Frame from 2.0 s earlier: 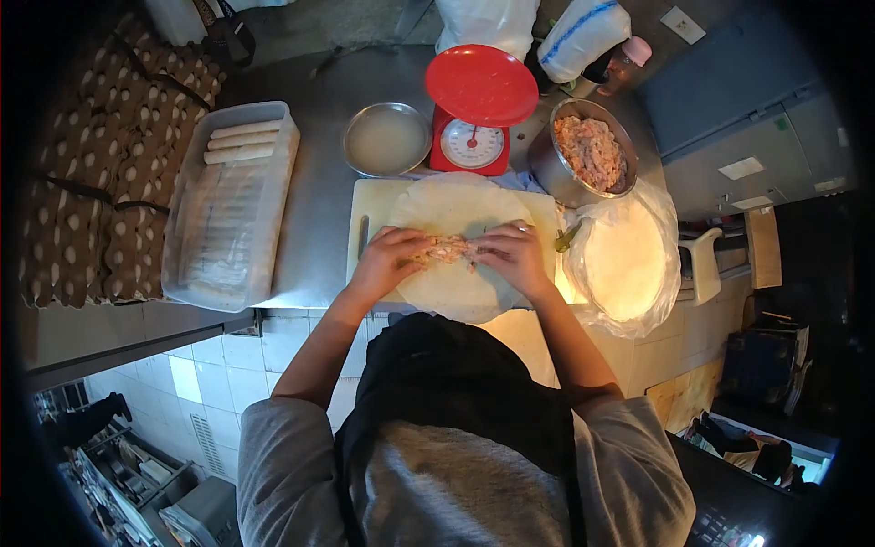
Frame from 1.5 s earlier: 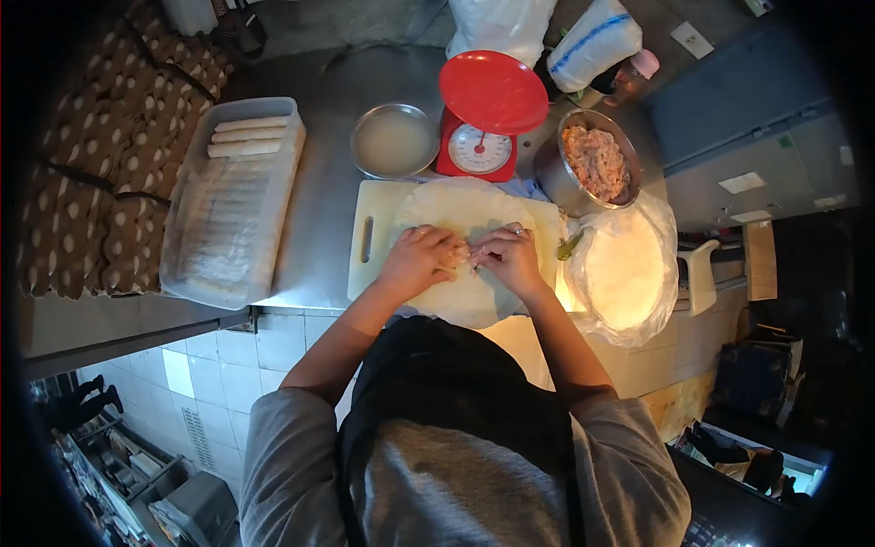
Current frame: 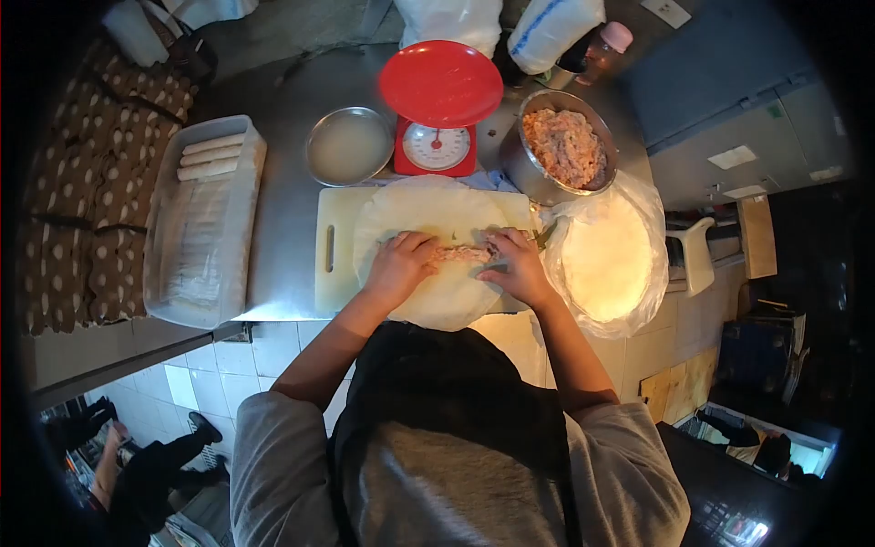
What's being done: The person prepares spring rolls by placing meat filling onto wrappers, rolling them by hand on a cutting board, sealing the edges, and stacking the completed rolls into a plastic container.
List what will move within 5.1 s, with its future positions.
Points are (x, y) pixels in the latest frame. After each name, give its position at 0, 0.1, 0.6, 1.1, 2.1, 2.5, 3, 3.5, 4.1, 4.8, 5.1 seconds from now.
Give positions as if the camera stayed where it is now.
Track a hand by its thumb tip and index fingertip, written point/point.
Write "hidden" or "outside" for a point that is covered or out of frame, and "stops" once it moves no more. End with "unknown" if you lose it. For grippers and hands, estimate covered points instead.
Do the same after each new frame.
spring roll wrapper with meat filling: (446, 254) (440, 254) (432, 256) (425, 256) (438, 253) (437, 256) (432, 257) (431, 238) (435, 238) (437, 243) (437, 244)
left hand: (431, 270)/(438, 247) (420, 270)/(426, 247) (384, 270)/(390, 245) (401, 269)/(406, 253) (478, 268)/(485, 246) (394, 269)/(398, 251) (367, 270)/(355, 221) (411, 293)/(426, 272) (429, 269)/(435, 238) (435, 270)/(440, 252) (431, 275)/(437, 257)
right hand: (483, 267)/(485, 243) (481, 271)/(481, 245) (489, 270)/(492, 246) (427, 264)/(427, 255) (492, 265)/(495, 246) (493, 264)/(496, 247) (491, 307)/(495, 262) (478, 230)/(484, 221) (480, 262)/(472, 247) (461, 272)/(451, 259) (459, 271)/(448, 259)

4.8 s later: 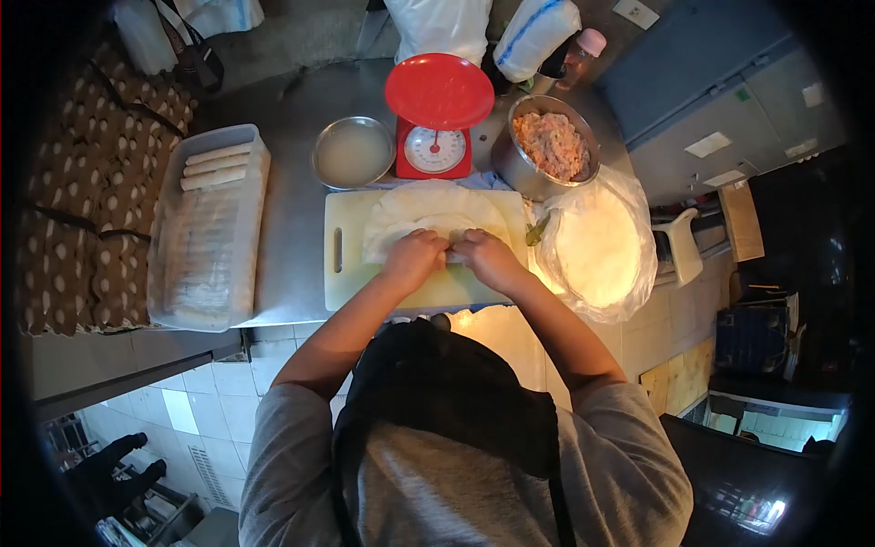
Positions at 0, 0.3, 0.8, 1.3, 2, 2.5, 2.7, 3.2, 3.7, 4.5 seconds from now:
spring roll wrapper with meat filling: (440, 239) (441, 240) (431, 244) (430, 248) (435, 255) (444, 258) (444, 259) (440, 261) stops
left hand: (440, 265)/(444, 248) (437, 269)/(442, 251) (408, 274)/(408, 257) (393, 233)/(397, 227) (426, 236)/(437, 226) (444, 256)/(453, 219) (441, 257)/(454, 218) (439, 226)/(449, 211) (439, 220)/(448, 211) (432, 258)/(443, 211)
right hand: (465, 265)/(454, 253) (463, 264)/(451, 253) (431, 273)/(422, 256) (404, 275)/(397, 259) (449, 272)/(442, 256) (489, 273)/(482, 255) (487, 276)/(486, 259) (438, 282)/(437, 261) (424, 281)/(417, 259) (484, 277)/(479, 260)

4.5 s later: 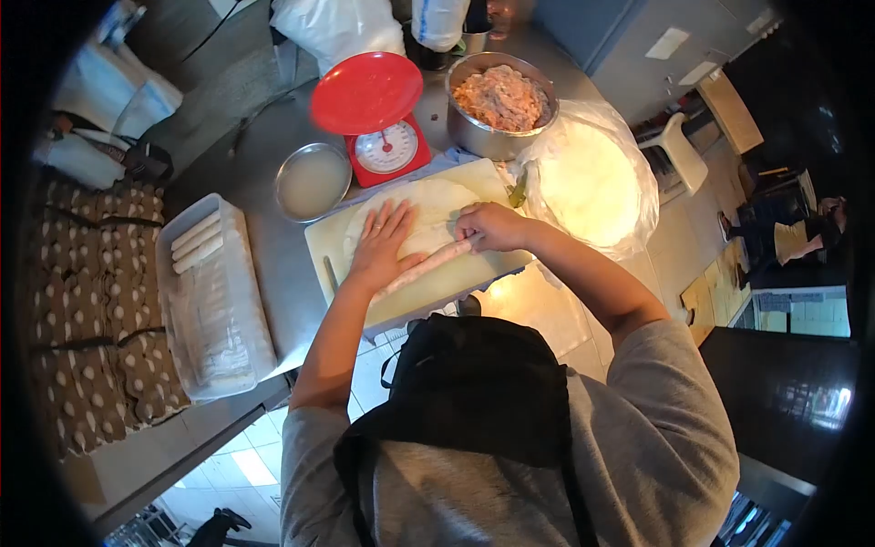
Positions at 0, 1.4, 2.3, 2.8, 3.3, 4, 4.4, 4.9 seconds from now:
spring roll wrapper with meat filling: (425, 260) (413, 230) (403, 227) (395, 214) (417, 244) stops
left hand: (420, 254)/(413, 206) (416, 256)/(386, 215) (357, 266)/(354, 255) (385, 238)/(381, 218) (415, 262)/(406, 240) (411, 261)/(408, 235) (414, 261)/(406, 232) (411, 264)/(399, 228)
right hand: (478, 255)/(467, 240) (433, 240)/(415, 197) (463, 206)/(451, 195) (421, 220)/(406, 204) (439, 245)/(423, 232) (309, 208)/(309, 187) (412, 257)/(410, 222) (411, 254)/(409, 215)

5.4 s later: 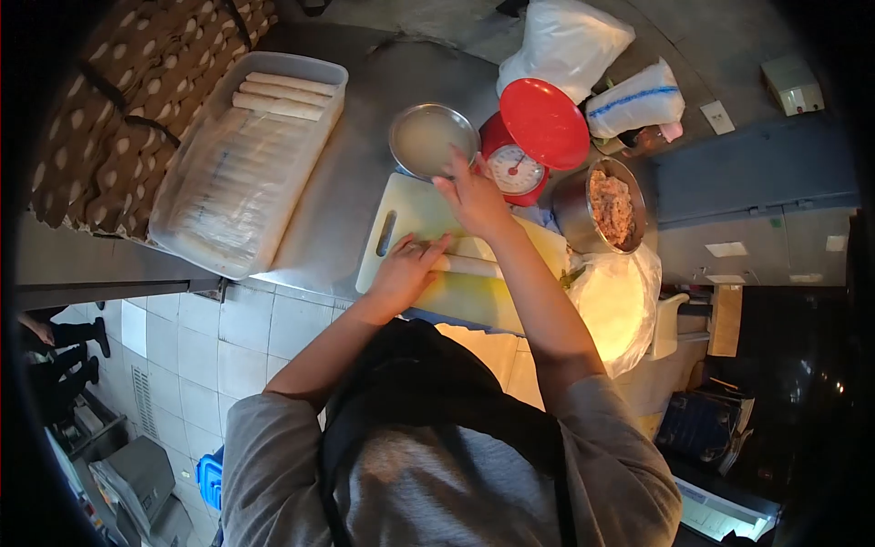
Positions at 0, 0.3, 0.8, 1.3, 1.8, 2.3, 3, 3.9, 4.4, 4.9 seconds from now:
spring roll wrapper with meat filling: (463, 265) (460, 266) (474, 269) (462, 266) (473, 268) (483, 269) (482, 269) (485, 254) (480, 294) (486, 261)
left hand: (432, 280)/(446, 235) (432, 276)/(436, 232) (432, 278)/(432, 233) (432, 278)/(432, 230) (430, 281)/(420, 222) (473, 285)/(489, 257) (480, 283)/(491, 269) (481, 266)/(490, 247) (465, 299)/(471, 289) (470, 261)/(483, 240)
right hand: (441, 180)/(453, 145) (477, 195)/(480, 171) (449, 274)/(463, 239) (442, 191)/(453, 154) (429, 276)/(434, 240) (517, 267)/(528, 240) (507, 277)/(518, 251) (501, 272)/(500, 250) (506, 303)/(508, 293) (477, 274)/(479, 250)

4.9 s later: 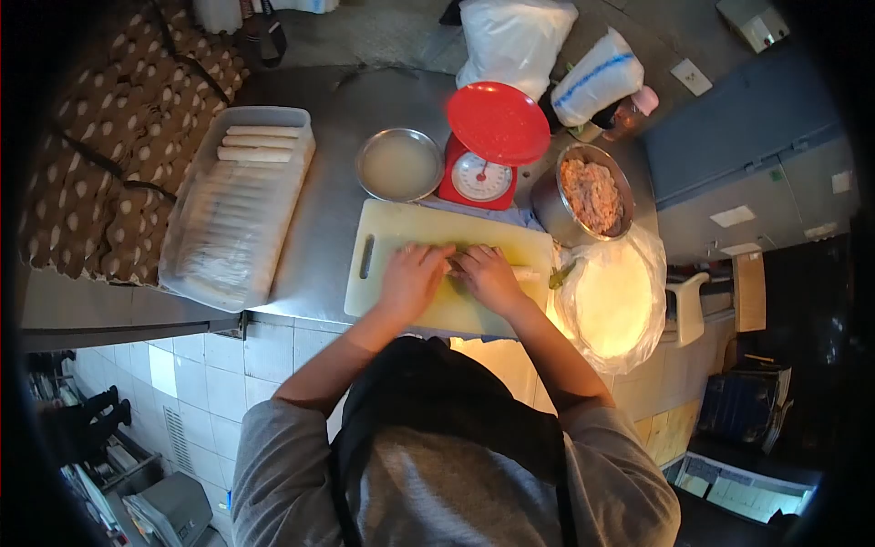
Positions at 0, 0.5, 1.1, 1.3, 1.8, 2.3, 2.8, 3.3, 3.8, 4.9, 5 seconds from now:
spring roll wrapper with meat filling: (461, 269) (407, 273) (453, 304) (451, 295) (467, 317) (470, 329) (442, 265) (416, 257) (398, 218) (457, 266) (459, 262)
left hand: (441, 272)/(449, 249) (432, 269)/(423, 263) (487, 311)/(469, 298) (487, 312)/(461, 306) (506, 339)/(487, 332) (505, 370)/(480, 357) (487, 260)/(455, 262) (465, 226)/(435, 240) (387, 151)/(370, 147) (482, 279)/(466, 275) (487, 274)/(470, 271)
right hand: (459, 284)/(457, 260) (432, 307)/(433, 281) (448, 355)/(441, 298) (521, 336)/(471, 290) (488, 386)/(462, 319) (550, 357)/(474, 330) (437, 358)/(441, 282) (401, 308)/(423, 255) (426, 273)/(427, 226) (462, 294)/(461, 258) (477, 291)/(471, 257)

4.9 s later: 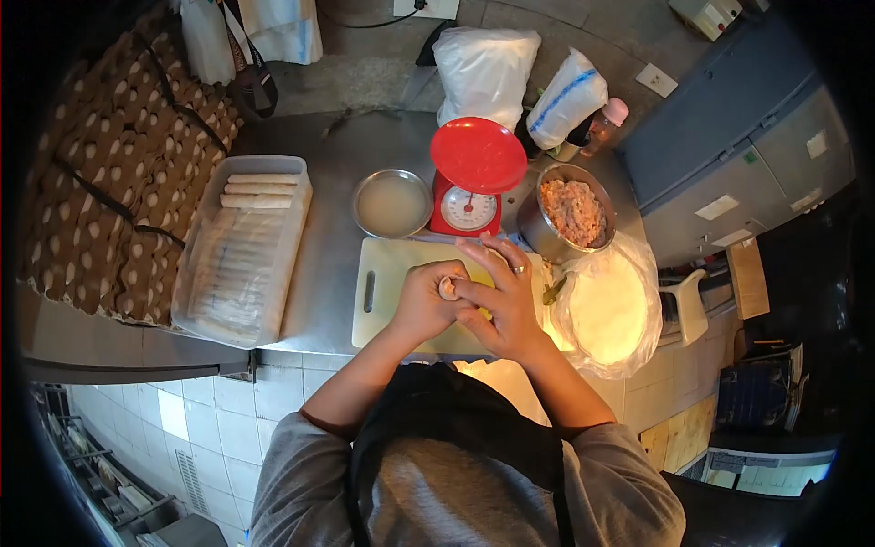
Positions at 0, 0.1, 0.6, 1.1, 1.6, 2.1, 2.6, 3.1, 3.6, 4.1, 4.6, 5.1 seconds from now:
spring roll wrapper with meat filling: (450, 289) (451, 285) (448, 278) (451, 281) (462, 292) (468, 295) (465, 293) (458, 305) (446, 305) (438, 302) (253, 205) (253, 211)
left hand: (474, 299)/(460, 296) (478, 293)/(463, 293) (472, 277)/(458, 278) (480, 288)/(459, 286) (492, 303)/(472, 302) (495, 309)/(470, 307) (490, 297)/(470, 300) (380, 280)/(374, 270) (398, 297)/(394, 286) (339, 307)/(329, 292) (231, 302)/(231, 290) (224, 287)/(225, 277)
right hand: (456, 312)/(452, 281) (469, 308)/(461, 279) (437, 316)/(445, 276) (464, 318)/(457, 286) (499, 291)/(469, 284) (493, 288)/(469, 287) (470, 305)/(462, 294) (496, 321)/(492, 289) (486, 319)/(479, 305) (453, 316)/(444, 295) (243, 213)/(244, 199) (251, 218)/(248, 206)

